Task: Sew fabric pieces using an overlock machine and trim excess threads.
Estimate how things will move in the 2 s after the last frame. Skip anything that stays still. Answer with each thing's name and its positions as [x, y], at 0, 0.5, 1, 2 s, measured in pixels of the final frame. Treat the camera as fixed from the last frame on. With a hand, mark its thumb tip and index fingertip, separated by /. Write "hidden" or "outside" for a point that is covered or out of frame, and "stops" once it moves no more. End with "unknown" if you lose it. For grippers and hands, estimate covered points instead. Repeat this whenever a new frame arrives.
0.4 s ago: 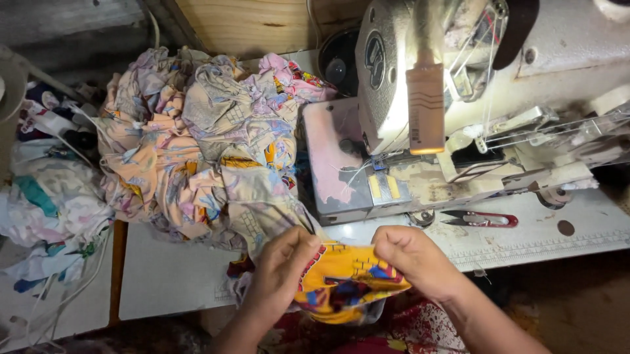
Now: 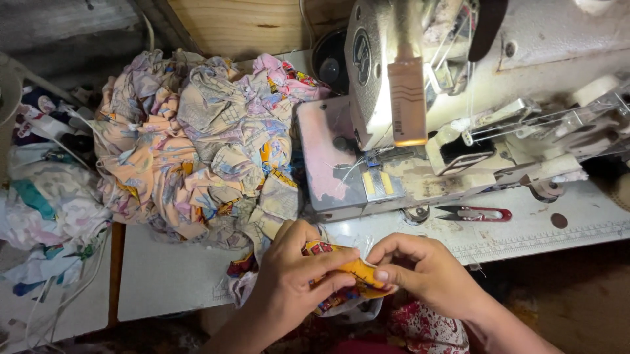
left hand: [351, 278]/[352, 246] [340, 265]/[335, 256] [342, 274]/[338, 254] [327, 270]/[332, 256]
right hand: [374, 270]/[369, 266] [396, 267]/[382, 257] [394, 270]/[378, 265] [376, 286]/[377, 256]

